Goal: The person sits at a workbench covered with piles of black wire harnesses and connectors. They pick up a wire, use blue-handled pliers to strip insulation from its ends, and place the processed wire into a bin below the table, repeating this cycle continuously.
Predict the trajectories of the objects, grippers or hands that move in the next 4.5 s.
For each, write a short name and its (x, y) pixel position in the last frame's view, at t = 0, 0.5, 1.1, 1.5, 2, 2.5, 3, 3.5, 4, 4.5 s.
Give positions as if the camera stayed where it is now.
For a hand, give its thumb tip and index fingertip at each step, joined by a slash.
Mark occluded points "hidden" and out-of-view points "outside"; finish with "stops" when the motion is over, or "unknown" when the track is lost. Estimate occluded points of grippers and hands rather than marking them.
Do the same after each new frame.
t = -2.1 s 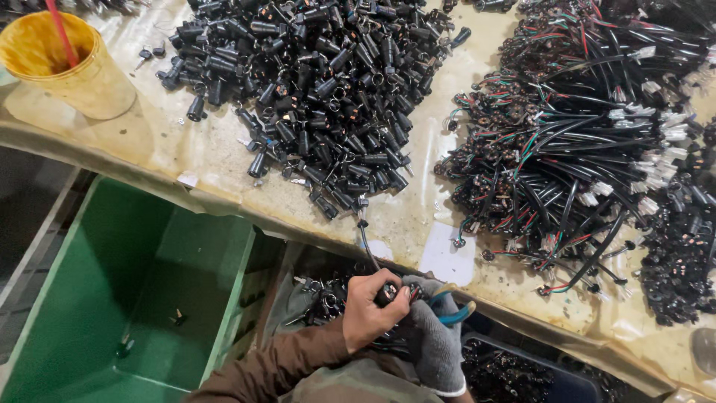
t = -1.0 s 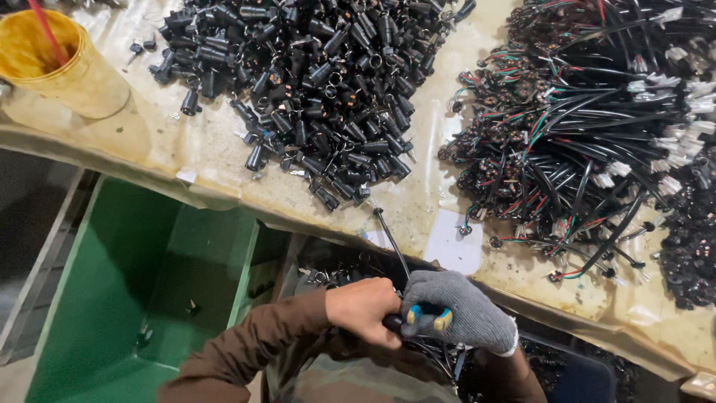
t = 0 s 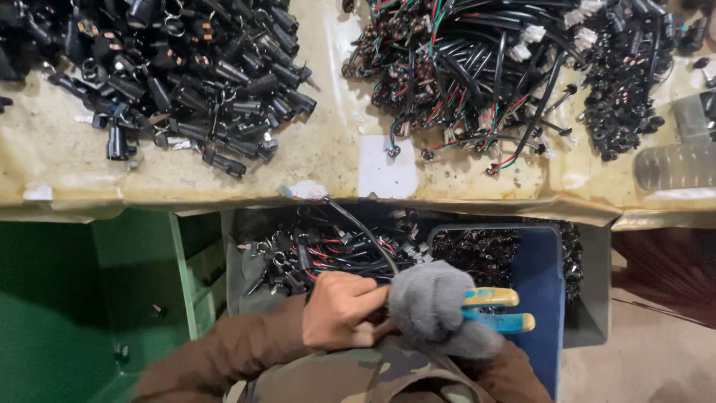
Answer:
blue and yellow handled pliers: (483, 310) (433, 164) (398, 156) (376, 176) (398, 237) (517, 158) (368, 220) (465, 302) (435, 155) (497, 86)
black ignition switch barrel: (378, 315) (310, 276) hidden hidden hidden hidden hidden hidden hidden hidden
black wire harness: (367, 235) (378, 280) hidden hidden hidden hidden hidden hidden hidden hidden
black ignition switch barrel: hidden hidden hidden (305, 161) (360, 244) (332, 212) (335, 230) (367, 295) hidden hidden
black wire harness: hidden hidden (451, 137) (434, 141) (429, 156) (478, 124) (371, 162) (390, 206) (370, 288) hidden
left hand: (390, 325)/(389, 295) (324, 290)/(336, 281) (264, 119)/(251, 105) (323, 169)/(303, 151) (375, 257)/(371, 241) (354, 222)/(354, 212) (357, 249)/(343, 234) (387, 303)/(389, 281) (319, 295)/(343, 271) (314, 233)/(320, 201)
right hand: (464, 335)/(450, 323) (426, 172)/(435, 162) (376, 167)/(386, 153) (380, 190)/(371, 167) (380, 241)/(385, 226) (484, 148)/(477, 166) (341, 226)/(348, 219) (446, 315)/(424, 302) (418, 146)/(424, 137) (419, 95)/(425, 83)

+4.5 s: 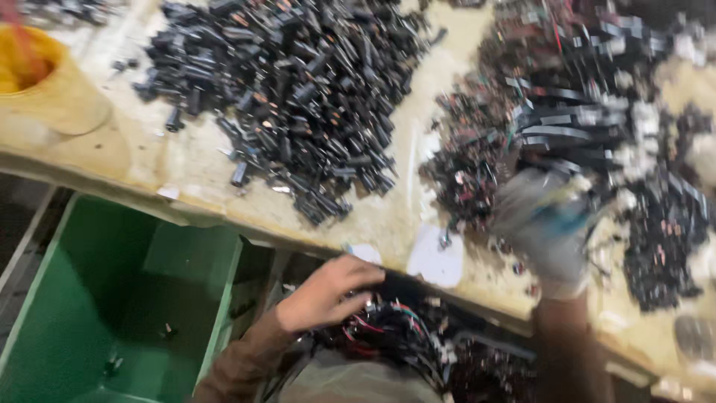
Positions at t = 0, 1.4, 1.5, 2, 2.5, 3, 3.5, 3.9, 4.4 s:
blue and yellow handled pliers: (556, 219) (417, 295) (418, 297) (515, 350) (544, 298) (536, 186) (420, 247) (424, 240) (436, 224)
black ignition switch barrel: hidden (380, 297) (382, 295) (406, 356) (317, 340) hidden hidden hidden hidden
black wire harness: hidden (409, 242) (429, 250) (426, 283) (366, 373) (391, 334) hidden hidden hidden
black ignition switch barrel: hidden hidden hidden hidden hidden hidden (396, 174) (372, 228) (337, 267)
left hand: (365, 297)/(379, 270) (391, 323)/(389, 304) (397, 315)/(397, 294) (421, 371)/(427, 347) (359, 366)/(373, 359) (350, 341)/(371, 307) (398, 180)/(402, 164) (379, 241)/(372, 216) (360, 279)/(345, 257)
right hand: (491, 209)/(497, 202) (391, 300)/(397, 289) (397, 298)/(408, 290) (496, 374)/(477, 366) (503, 280)/(512, 280) (516, 188)/(523, 184) (406, 260)/(410, 247) (414, 253)/(421, 232) (424, 203)/(424, 197)

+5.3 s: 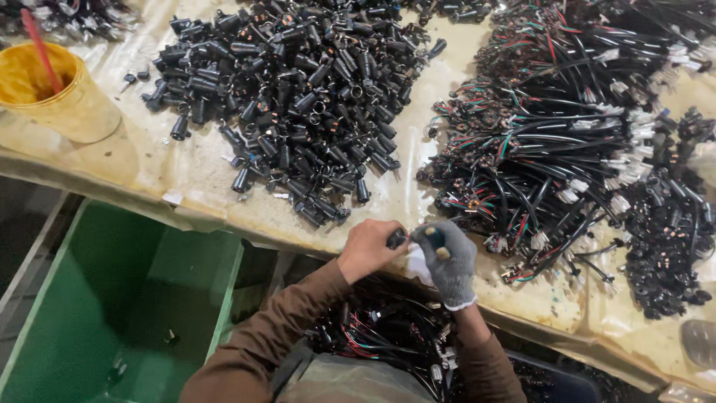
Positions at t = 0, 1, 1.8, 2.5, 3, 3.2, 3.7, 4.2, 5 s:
blue and yellow handled pliers: (435, 241) (389, 250) (505, 305) (476, 339) (475, 253) (453, 228) (412, 284) (400, 245) (423, 361)
black ignition switch barrel: (396, 238) (354, 234) (374, 294) (392, 349) (343, 279) (335, 337) hidden hidden hidden
black wire harness: hidden (455, 246) (442, 269) (405, 268) (382, 227) (414, 339) (403, 354) hidden hidden
black ignition switch barrel: hidden hidden hidden hidden hidden hidden hidden (357, 168) (386, 349)
black wire harness: hidden hidden hidden (441, 258) (442, 273) (432, 268) (448, 244) (454, 237) (395, 278)
left hand: (410, 243)/(405, 236) (376, 243)/(369, 239) (390, 313)/(395, 295) (403, 362)/(402, 344) (368, 280)/(377, 254) (355, 364)/(383, 362) (364, 245)/(384, 229) (366, 188)/(366, 152) (398, 371)/(399, 349)
right hand: (417, 236)/(428, 231) (388, 258)/(390, 241) (438, 290)/(437, 277) (485, 361)/(450, 352) (457, 238)/(463, 242) (446, 234)/(458, 227) (397, 280)/(401, 265) (392, 249)/(400, 237) (416, 364)/(406, 344)

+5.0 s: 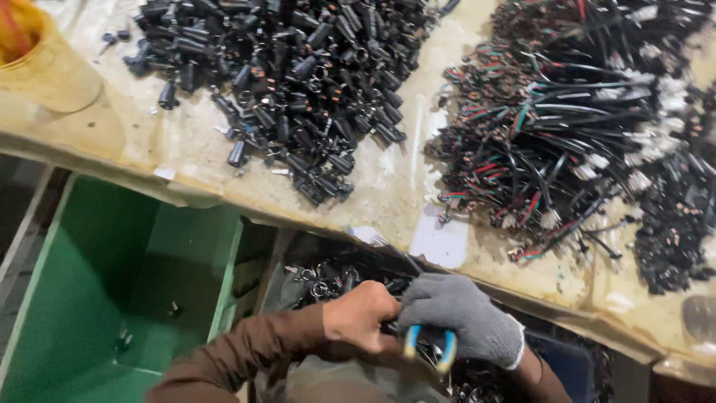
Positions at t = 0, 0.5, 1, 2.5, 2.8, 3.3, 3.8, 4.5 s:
blue and yellow handled pliers: (430, 340) (516, 384) (507, 279) (428, 219) (469, 214) (470, 265) (422, 298) (508, 351)
black ignition switch barrel: (390, 326) (404, 372) (343, 341) hidden hidden hidden hidden hidden
black wire harness: (403, 257) (420, 282) (415, 335) hidden hidden hidden hidden hidden
black ignition switch barrel: hidden hidden hidden (373, 268) (372, 276) (411, 280) (379, 295) (403, 339)
black wire harness: hidden hidden hidden hidden hidden (451, 236) (455, 247) (472, 286)
left hand: (403, 347)/(404, 325) (413, 375)/(418, 347) (375, 367)/(389, 358) (378, 274)/(383, 271) (388, 288)/(392, 279) (419, 294)/(419, 280) (395, 316)/(404, 297) (416, 352)/(428, 326)
right hand: (423, 343)/(412, 323) (458, 386)/(456, 374) (455, 262)/(462, 256) (434, 231)/(434, 211) (449, 217)/(454, 211) (452, 258)/(453, 255) (406, 302)/(402, 285) (489, 361)/(468, 359)

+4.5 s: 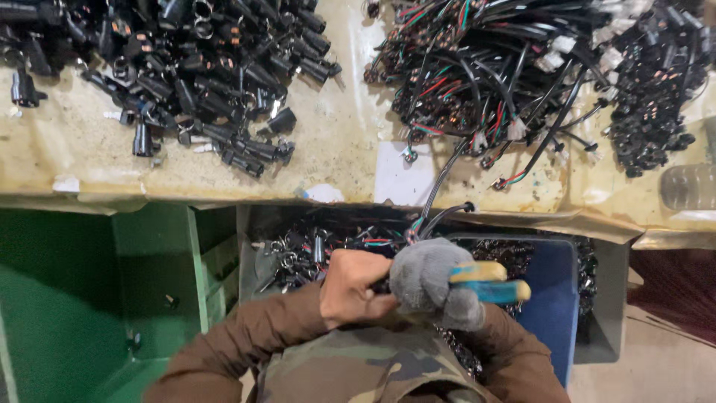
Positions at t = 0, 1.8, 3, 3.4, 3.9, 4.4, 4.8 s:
blue and yellow handled pliers: (481, 282) hidden (375, 170) (384, 181) (404, 262) (404, 294) (386, 258)
black wire harness: (441, 216) (404, 265) (379, 280) (379, 280) hidden hidden hidden
black ignition switch barrel: (142, 140) (142, 140) (142, 140) (98, 113) (356, 251) (354, 273) (345, 264)
black wire harness: hidden hidden (442, 154) (437, 155) (350, 158) (362, 208) (347, 190)
left hand: (396, 295)/(403, 268) (343, 303)/(358, 289) (148, 129)/(99, 107) (129, 111)/(98, 97) (375, 272)/(372, 247) (373, 286)/(371, 263) (366, 285)/(355, 265)
right hand: (461, 299)/(444, 296) (528, 87)/(553, 64) (373, 183)/(369, 159) (370, 185)/(374, 173) (388, 265)/(380, 248) (385, 291)/(378, 273) (353, 263)/(353, 250)

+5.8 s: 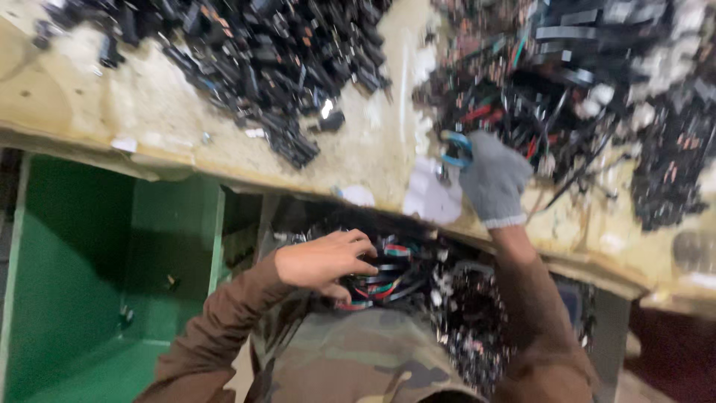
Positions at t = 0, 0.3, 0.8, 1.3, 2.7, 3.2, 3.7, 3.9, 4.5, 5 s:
blue and yellow handled pliers: (455, 151) (480, 150) (401, 184) (464, 194) (410, 294) (465, 356) (438, 270) (448, 261) (418, 293) (509, 346)
black ignition switch barrel: (331, 121) (335, 115) (346, 197) (375, 241) (369, 293) (390, 294) (377, 263) (380, 267) (389, 297) (398, 323)
black wire harness: hidden hidden (454, 171) (432, 234) (410, 212) (418, 237) (414, 203) (420, 203) (414, 205) (424, 240)
left hand: (354, 290)/(377, 271) (349, 132)/(342, 109) (364, 206)/(345, 177) (400, 260)/(396, 248) (384, 309)/(389, 284) (396, 303)/(403, 286) (392, 279)/(388, 266) (394, 288)/(394, 271) (388, 307)/(387, 286) (411, 337)/(421, 312)
right hand: (463, 148)/(471, 143) (457, 146)/(463, 138) (404, 194)/(403, 171) (429, 196)/(437, 188) (380, 292)/(384, 275) (426, 349)/(435, 327) (399, 274)/(406, 259) (408, 266)/(411, 251) (402, 297)/(394, 280) (465, 353)/(460, 341)

